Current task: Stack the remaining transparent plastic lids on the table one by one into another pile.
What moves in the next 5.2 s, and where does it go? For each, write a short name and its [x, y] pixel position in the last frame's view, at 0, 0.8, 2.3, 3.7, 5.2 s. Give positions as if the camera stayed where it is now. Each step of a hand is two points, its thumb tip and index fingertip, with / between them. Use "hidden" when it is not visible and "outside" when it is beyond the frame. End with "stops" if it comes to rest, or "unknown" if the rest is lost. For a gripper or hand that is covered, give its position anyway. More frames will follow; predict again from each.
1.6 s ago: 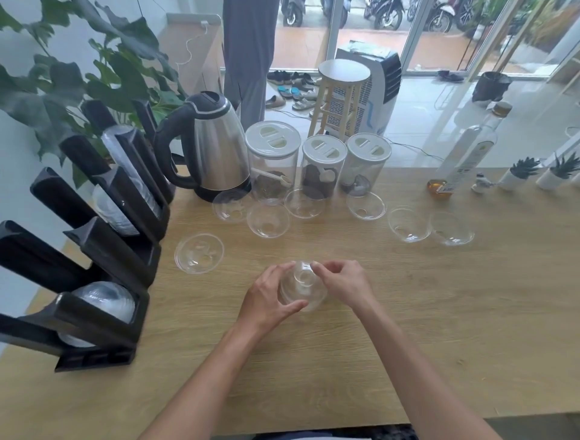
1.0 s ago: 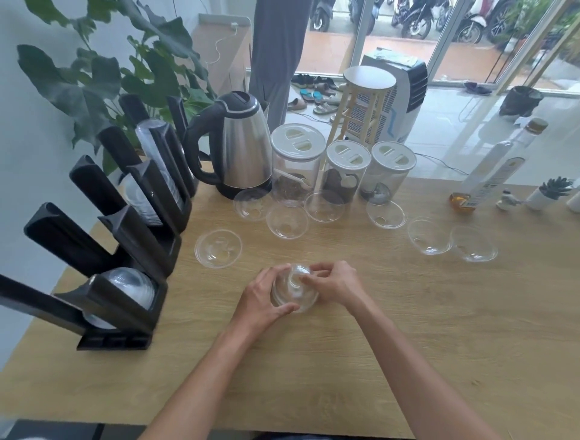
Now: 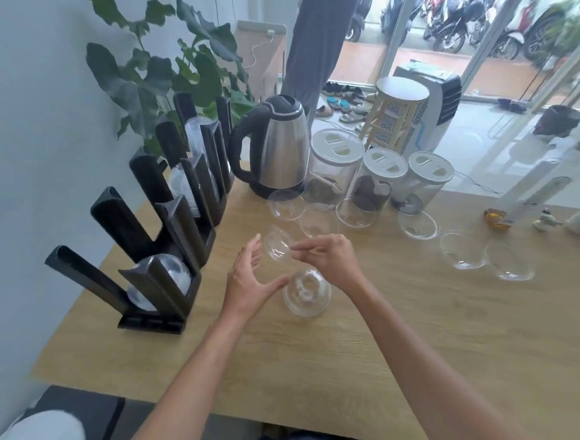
clear plastic dome lid: [356, 212] [356, 212] [356, 212] [318, 273] hidden
clear plastic dome lid: [286, 204] [286, 204] [286, 204] [286, 204] [334, 218]
left hand: [296, 276]/[258, 234] [319, 307]/[312, 254] [329, 296]/[317, 240] [326, 296]/[310, 249] [339, 225]/[334, 226]
right hand: [292, 256]/[292, 248] [328, 248]/[327, 233] [363, 235]/[357, 235] [317, 265]/[328, 252] [322, 243]/[362, 203]

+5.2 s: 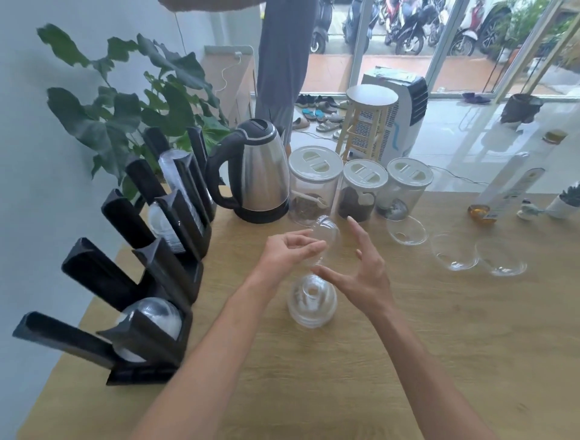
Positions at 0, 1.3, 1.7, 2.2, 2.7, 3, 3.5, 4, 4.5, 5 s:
clear plastic dome lid: [454, 252] [454, 252] [454, 252] [474, 248] [454, 266] hidden hidden hidden hidden hidden
clear plastic dome lid: [500, 258] [500, 258] [500, 258] [500, 258] [500, 258] [500, 258] [476, 256] [436, 271] hidden hidden
left hand: [327, 246]/[322, 247] [340, 325]/[309, 271] [419, 321]/[392, 267] [469, 291]/[426, 238] [469, 292]/[440, 241] [450, 313]/[431, 261] [473, 296]/[432, 243] [477, 297]/[440, 244] [422, 311]/[393, 259] [396, 304]/[372, 252]
right hand: [312, 267]/[347, 220] [370, 295]/[379, 276] [449, 279]/[457, 256] [475, 263]/[474, 258] [490, 264]/[486, 259] [501, 285]/[508, 266] [508, 264]/[507, 260] [486, 260]/[476, 259] [424, 273]/[409, 276] [413, 251]/[401, 241]

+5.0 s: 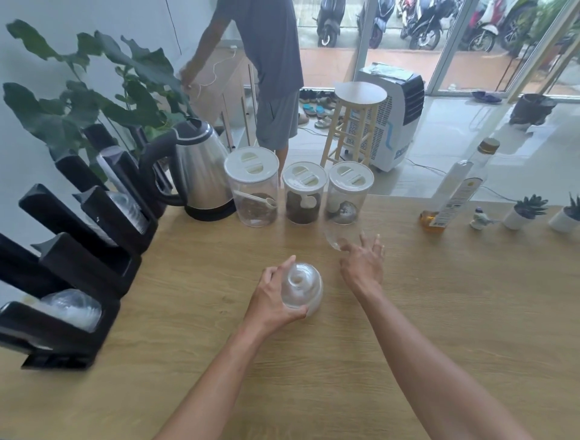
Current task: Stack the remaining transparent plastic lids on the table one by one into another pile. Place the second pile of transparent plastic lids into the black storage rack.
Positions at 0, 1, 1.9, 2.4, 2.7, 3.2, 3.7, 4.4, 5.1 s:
stack of clear plastic dome lids: [301, 289] [301, 289] [300, 292] [298, 294] [288, 294] [197, 268] outside [13, 286] [43, 301]
clear plastic dome lid: [343, 237] [300, 275] hidden hidden hidden hidden hidden hidden hidden
left hand: [309, 308]/[294, 255] [305, 298]/[289, 247] [308, 314]/[297, 259] [310, 316]/[295, 262] [303, 317]/[281, 264] [200, 279]/[160, 237] outside outside outside/[39, 290]
right hand: [348, 256]/[339, 245] [314, 258]/[323, 251] [299, 280]/[314, 263] [306, 279]/[308, 291] [295, 280]/[303, 285] [207, 257]/[217, 253] outside/[51, 240] outside/[47, 283] [10, 287]/[83, 294]

